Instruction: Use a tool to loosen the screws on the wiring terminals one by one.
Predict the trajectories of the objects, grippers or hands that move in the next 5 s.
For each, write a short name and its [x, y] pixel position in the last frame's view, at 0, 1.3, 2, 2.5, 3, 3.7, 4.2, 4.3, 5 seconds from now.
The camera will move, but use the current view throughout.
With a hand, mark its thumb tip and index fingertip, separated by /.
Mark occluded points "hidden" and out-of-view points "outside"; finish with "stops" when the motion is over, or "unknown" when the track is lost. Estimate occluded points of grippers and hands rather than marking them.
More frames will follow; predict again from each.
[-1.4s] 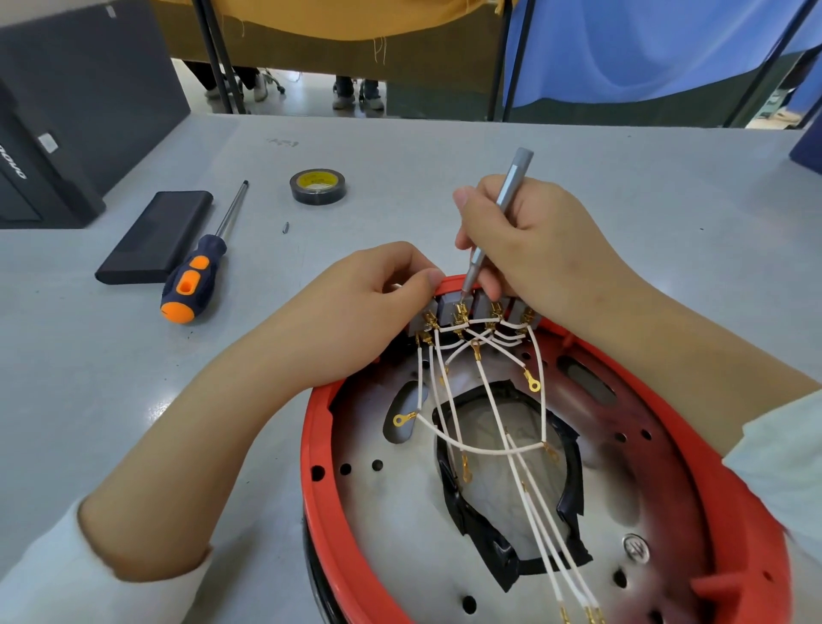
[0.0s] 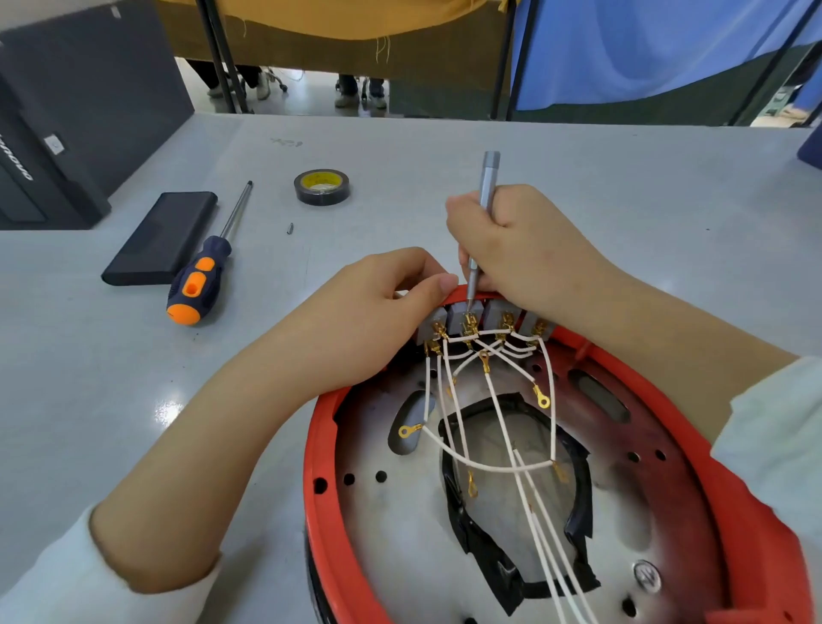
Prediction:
silver precision screwdriver: [483, 229] [517, 229] [524, 233] [521, 231] [547, 217] [490, 320] [472, 305] [472, 310] [520, 290]
round red appliance base with wiring: [546, 495] [538, 494] [536, 495] [538, 495] [538, 493] [560, 481] stops
left hand: [452, 266]/[455, 297] [458, 268]/[462, 299] [460, 268]/[463, 296] [460, 269]/[462, 298] [458, 267]/[464, 297] [434, 271]/[475, 277] [439, 271]/[475, 291] [439, 272]/[478, 289] [440, 277]/[479, 296]
right hand: [447, 197]/[467, 254] [465, 247]/[506, 263] [477, 225]/[512, 258] [474, 241]/[519, 255] [477, 201]/[513, 238] [418, 320]/[451, 340] [437, 315]/[454, 317] [439, 320]/[462, 330] [437, 284]/[458, 324]

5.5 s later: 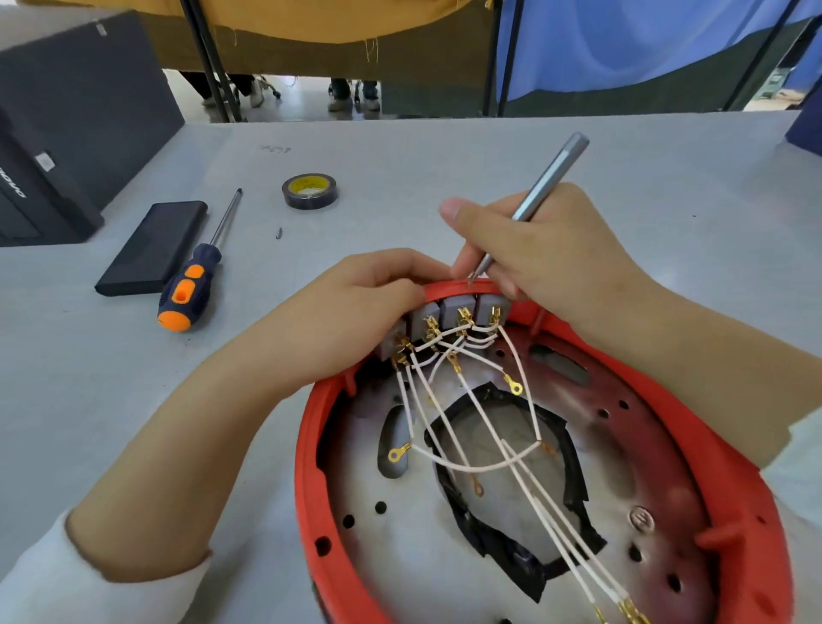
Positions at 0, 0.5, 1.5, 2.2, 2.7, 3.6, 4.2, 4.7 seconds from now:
silver precision screwdriver: [528, 206] [499, 242] [487, 244] [470, 235] [454, 228] [505, 219] [498, 214] [480, 223]
round red appliance base with wiring: [529, 486] [510, 508] stops
left hand: [419, 292]/[467, 290] [450, 278]/[484, 288] [442, 279]/[474, 291] [437, 281]/[473, 285] [437, 281]/[472, 293] [440, 280]/[471, 285] [473, 290]/[468, 295] [456, 308]/[459, 305]
right hand: [439, 191]/[447, 268] [423, 250]/[483, 279] [422, 238]/[478, 274] [417, 241]/[470, 263] [418, 247]/[458, 253] [460, 178]/[476, 243] [454, 179]/[469, 230] [445, 185]/[451, 243]

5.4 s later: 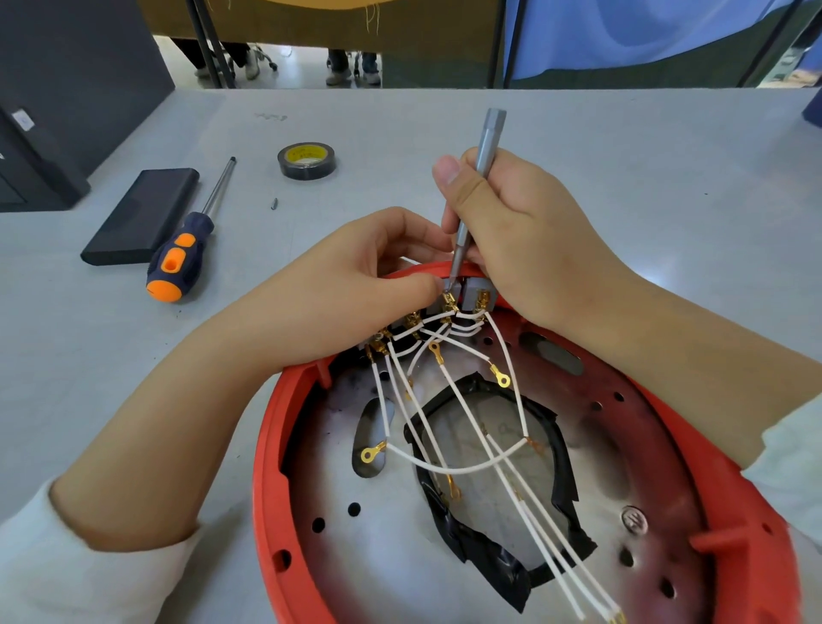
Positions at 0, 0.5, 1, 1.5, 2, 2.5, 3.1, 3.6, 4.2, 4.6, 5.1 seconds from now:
silver precision screwdriver: [474, 197] [477, 193] [476, 196] [453, 199] [477, 188] [460, 198] [460, 192] [436, 199] [461, 189] stops
left hand: [448, 281]/[460, 251] [447, 273]/[471, 262] [448, 274]/[474, 264] [455, 277]/[474, 267] [449, 272]/[470, 269] [445, 276]/[474, 276] [441, 278]/[469, 268] [438, 276]/[467, 279] [446, 277]/[473, 265] stops
right hand: [438, 154]/[446, 219] [441, 147]/[447, 215] [438, 156]/[446, 215] [410, 160]/[430, 226] [443, 143]/[446, 215] [418, 161]/[429, 227] [420, 155]/[432, 220] [396, 164]/[417, 231] [421, 153]/[436, 219] stops

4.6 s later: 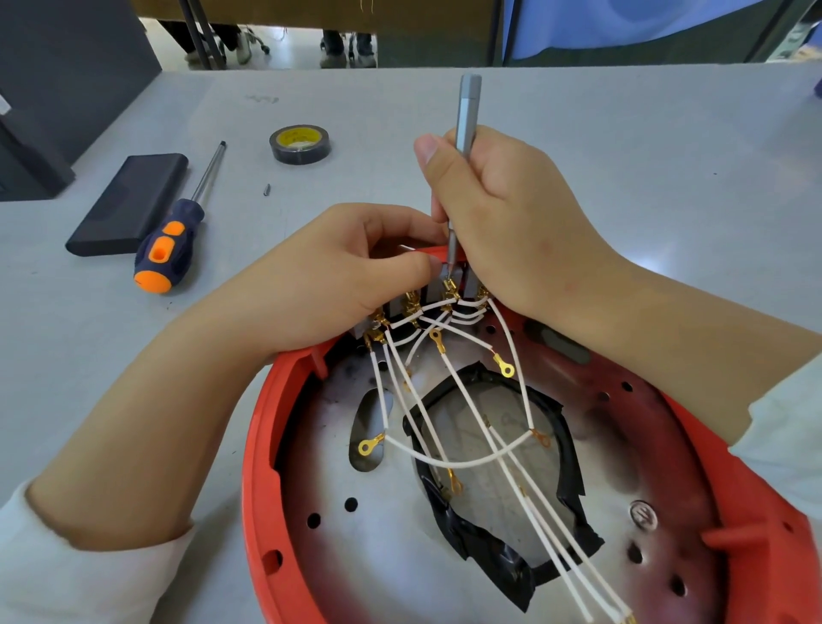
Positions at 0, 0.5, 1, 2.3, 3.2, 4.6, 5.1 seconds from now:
silver precision screwdriver: [461, 169] [459, 171] [450, 184] [520, 179] [483, 180] [482, 177] [474, 181]
round red appliance base with wiring: [516, 479] [518, 478] [518, 479] [545, 497] [529, 467] stops
left hand: [444, 263]/[476, 255] [445, 265]/[475, 252] [449, 263]/[482, 263] [443, 292]/[463, 261] [454, 229]/[480, 253] stops
right hand: [418, 133]/[435, 204] [415, 133]/[436, 205] [403, 156]/[443, 221] [478, 124]/[483, 201] [445, 139]/[453, 206] [447, 132]/[453, 206] [434, 144]/[444, 210]

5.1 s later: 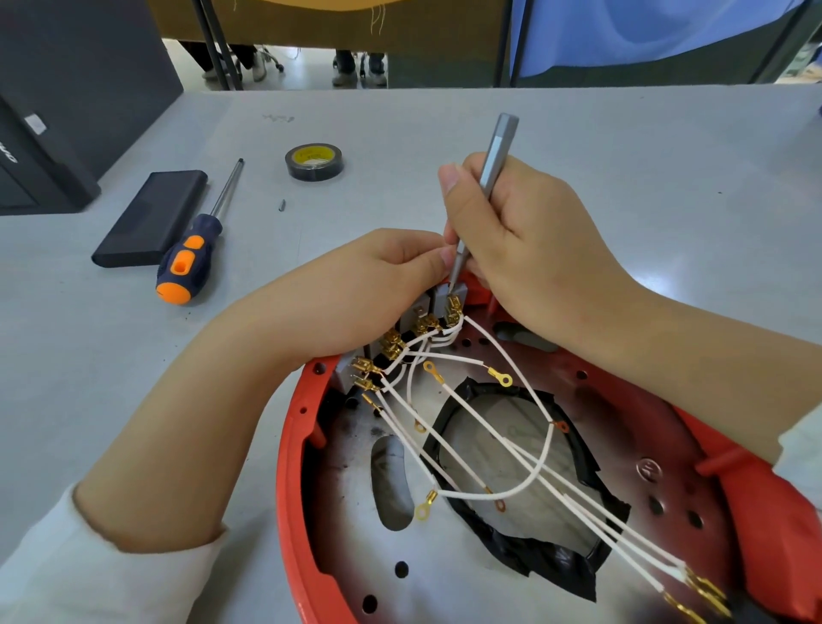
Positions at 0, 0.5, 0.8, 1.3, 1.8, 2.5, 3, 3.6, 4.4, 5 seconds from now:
silver precision screwdriver: [480, 202] [482, 201] [477, 201] [458, 242] [527, 158] [527, 254] [522, 241] [507, 210] [510, 240] [527, 186]
round red appliance base with wiring: [534, 480] [533, 480] [535, 481] [536, 481] [533, 481] [520, 469] [518, 466] [523, 471] [531, 481] [535, 483]
left hand: [458, 248]/[487, 273] [460, 250]/[490, 277] [463, 248]/[488, 287] [466, 255]/[472, 292] [467, 245]/[490, 282] [442, 205]/[482, 216] [449, 243]/[473, 271] [460, 241]/[476, 275] [468, 247]/[487, 272] [463, 239]/[486, 276]
right hand: [443, 168]/[452, 229] [446, 166]/[457, 227] [433, 165]/[452, 234] [419, 206]/[460, 267] [481, 115]/[482, 189] [481, 322]/[472, 302] [477, 309]/[505, 278] [456, 279]/[483, 231] [470, 306]/[503, 267] [438, 182]/[468, 229]

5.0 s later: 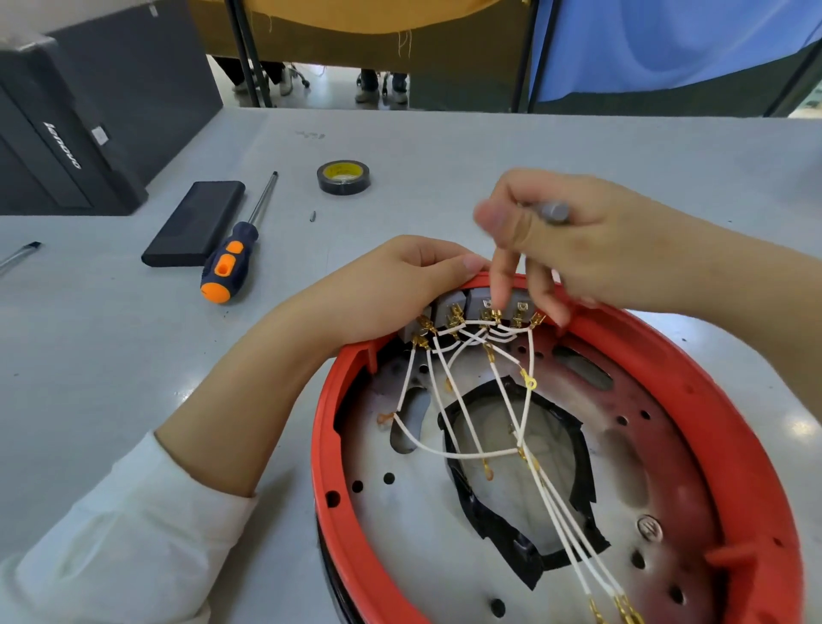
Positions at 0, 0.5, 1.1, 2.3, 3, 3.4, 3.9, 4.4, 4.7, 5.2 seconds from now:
silver precision screwdriver: [545, 212] [527, 240] [535, 242] [532, 242] [528, 243] [522, 241] [508, 233] [506, 233] [516, 224] [504, 234]
left hand: [483, 255]/[503, 289] [493, 258]/[513, 293] [491, 271]/[516, 313] [499, 272]/[527, 293] [489, 262]/[515, 304] [491, 260]/[521, 303] [489, 269]/[520, 311] [492, 268]/[531, 300] stops
right hand: [467, 206]/[490, 247] [479, 191]/[499, 256] [462, 222]/[527, 251] [466, 223]/[522, 249] [462, 241]/[520, 261] [460, 238]/[516, 261] [449, 205]/[480, 262] [451, 208]/[486, 264] [463, 195]/[496, 255] [449, 209]/[479, 266]

